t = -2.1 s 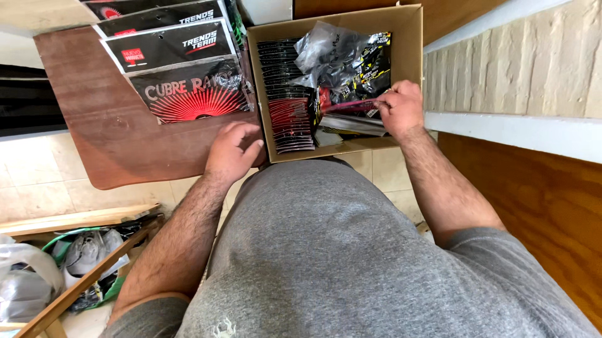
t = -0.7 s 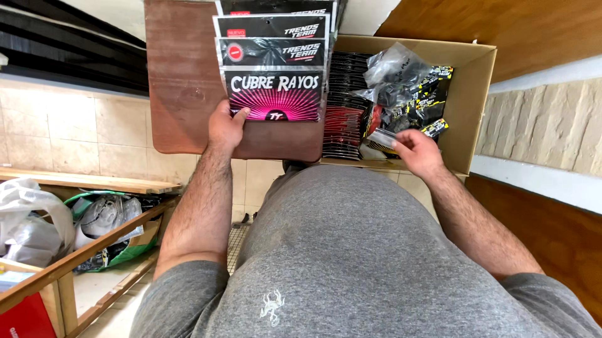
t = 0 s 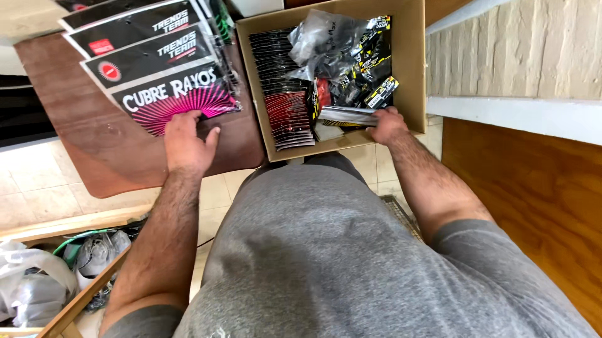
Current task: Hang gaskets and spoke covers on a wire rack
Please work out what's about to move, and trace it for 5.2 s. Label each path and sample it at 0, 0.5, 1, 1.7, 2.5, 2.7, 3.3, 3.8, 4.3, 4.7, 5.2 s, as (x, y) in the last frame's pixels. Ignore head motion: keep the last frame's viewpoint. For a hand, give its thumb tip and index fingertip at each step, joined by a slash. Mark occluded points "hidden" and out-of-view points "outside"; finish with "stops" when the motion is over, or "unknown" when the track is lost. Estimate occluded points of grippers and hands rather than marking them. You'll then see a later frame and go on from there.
pink spoke cover pack: (165, 86) (158, 69) stops
yellow spoke cover pack: (348, 116) (341, 118) (313, 123) (218, 127) (182, 100) (182, 98) (177, 105) (177, 105) (177, 105) (177, 105) (188, 115)
left hand: (216, 132)/(199, 112) (240, 145)/(232, 130) (271, 153)/(261, 114) (185, 168)/(177, 161) (200, 173)/(189, 145) (199, 168)/(192, 144) (191, 176)/(189, 165) (251, 195)/(246, 189) (243, 265)/(241, 259) (260, 294)/(258, 288) (291, 321)/(291, 320)
right hand: (366, 130)/(372, 117) (369, 119)/(363, 119) (365, 124)/(362, 115) (250, 129)/(242, 121) (333, 159)/(336, 154) (345, 186)/(347, 179) (353, 161)/(355, 155) (367, 143)/(364, 134) (347, 149)/(343, 141) (321, 145)/(316, 135) (206, 114)/(180, 58)

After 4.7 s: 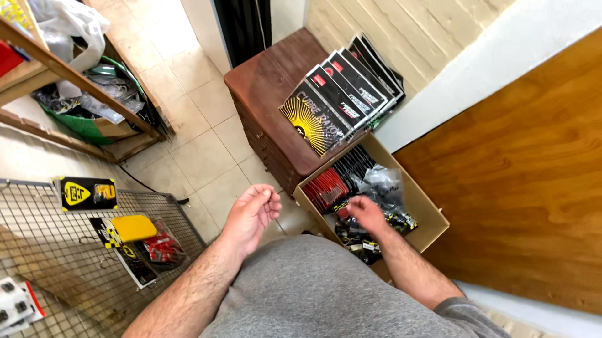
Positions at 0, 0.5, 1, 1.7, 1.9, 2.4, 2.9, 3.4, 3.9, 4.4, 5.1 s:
yellow spoke cover pack: (316, 113) (315, 122) (309, 117) (264, 285) (255, 291) (205, 275) (187, 288) (183, 297) (173, 304) outside outside
left hand: (268, 192)/(271, 189) (242, 233)/(245, 231) (234, 276)/(236, 273) outside outside outside outside outside outside outside outside
right hand: (347, 209)/(348, 204) (344, 125)/(366, 104) (327, 128)/(328, 127) (268, 287)/(267, 284) (252, 285)/(250, 283) (182, 259)/(179, 257) (149, 271)/(145, 273) (147, 278)/(141, 279) (135, 289)/(130, 289) (62, 337)/(65, 336) (248, 249)/(248, 246)

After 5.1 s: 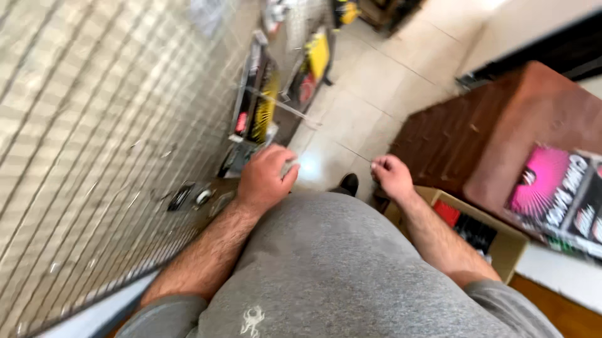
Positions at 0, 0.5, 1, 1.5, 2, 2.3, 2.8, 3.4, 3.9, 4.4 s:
pink spoke cover pack: (557, 188) (557, 188) (565, 193) (563, 190) (537, 186) (448, 176) (332, 135) (324, 123) (316, 126) (261, 109)
left hand: (299, 166)/(292, 157) (395, 189)/(397, 186) (420, 195)/(422, 191) (397, 189)/(399, 185) (402, 180)/(406, 168) (398, 170)/(393, 129) (296, 161)/(296, 160) (290, 151)/(289, 157) (281, 149)/(277, 156) (221, 125)/(221, 131)
right hand: (371, 168)/(372, 166) (543, 236)/(555, 237) (588, 241)/(601, 255) (582, 230)/(581, 238) outside (546, 192)/(547, 197) (371, 109)/(373, 111) (348, 88)/(353, 90) (334, 89)/(340, 91) (278, 56)/(283, 59)

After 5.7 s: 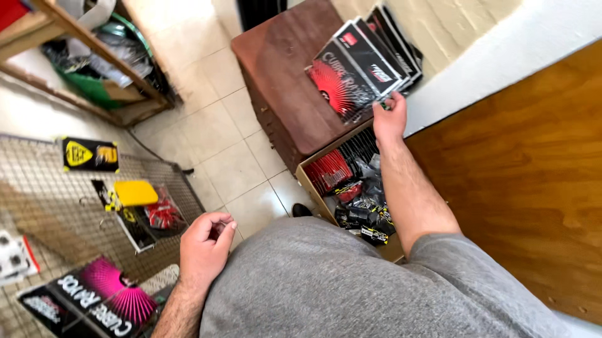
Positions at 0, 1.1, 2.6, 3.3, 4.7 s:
red spoke cover pack: (353, 75) (287, 128) (157, 267) (111, 303) (101, 302)
orange spoke cover pack, orange lettering: (378, 52) (378, 52) (378, 52) (378, 52) (350, 79)
left hand: (232, 225)/(230, 219) (200, 228)/(173, 207) (127, 337)/(130, 333) outside (247, 224)/(245, 218)
right hand: (376, 102)/(392, 93) (315, 119)/(310, 108) (127, 242)/(128, 239) (169, 247)/(172, 238) (384, 87)/(386, 89)

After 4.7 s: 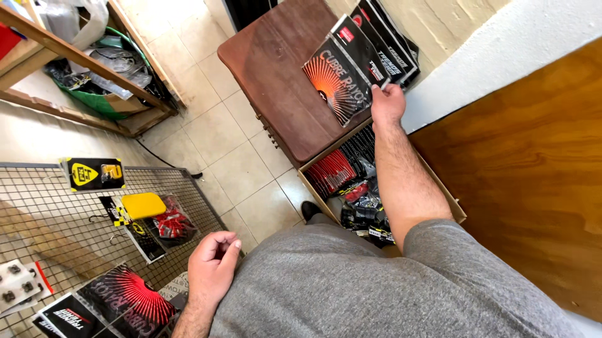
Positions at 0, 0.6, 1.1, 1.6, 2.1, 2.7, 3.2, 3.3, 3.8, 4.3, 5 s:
orange spoke cover pack, orange lettering: (346, 73) (315, 125) (262, 202) (222, 236) (190, 258) (176, 267) (166, 274) (151, 295) (123, 315) (121, 307) (117, 309)
left hand: (237, 243)/(235, 238) (210, 247)/(200, 232) (182, 264)/(184, 260) (174, 313)/(149, 303) (158, 335)/(162, 331) (152, 337)/(158, 333) outside/(153, 337) outside outside outside outside
right hand: (375, 86)/(378, 87) (327, 132)/(319, 118) (256, 197)/(252, 194) (194, 258)/(195, 255) (155, 261)/(155, 258) (141, 259)/(141, 257) (131, 262)/(130, 260) (125, 262)/(113, 256) (194, 297)/(181, 295) (241, 256)/(234, 251) (271, 227)/(265, 221)

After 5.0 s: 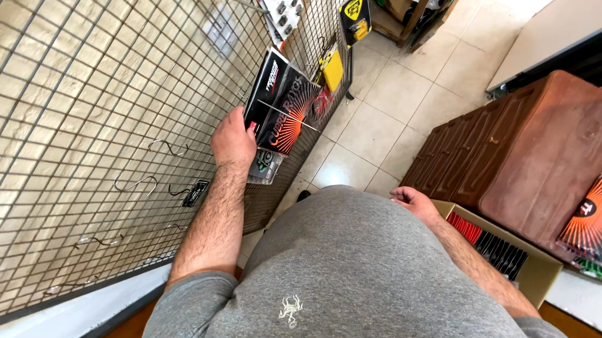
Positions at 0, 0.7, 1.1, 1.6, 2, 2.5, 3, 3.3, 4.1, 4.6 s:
orange spoke cover pack, white lettering: (585, 221) (585, 221) outside outside (578, 201) (416, 163) (326, 137) (318, 135) (274, 115) (283, 117)
left hand: (252, 132)/(241, 110) (414, 185)/(422, 177) (465, 209)/(474, 204) (467, 206)/(473, 201) (463, 177)/(471, 159) (371, 146)/(372, 144) (289, 155)/(289, 156) (284, 155)/(286, 155) (237, 131)/(239, 133) (245, 142)/(238, 136)
right hand: (393, 201)/(392, 191) (567, 246)/(583, 249) outside outside outside (486, 163)/(484, 167) (358, 111)/(359, 113) (343, 104)/(344, 104) (292, 73)/(296, 80) (353, 122)/(354, 121)

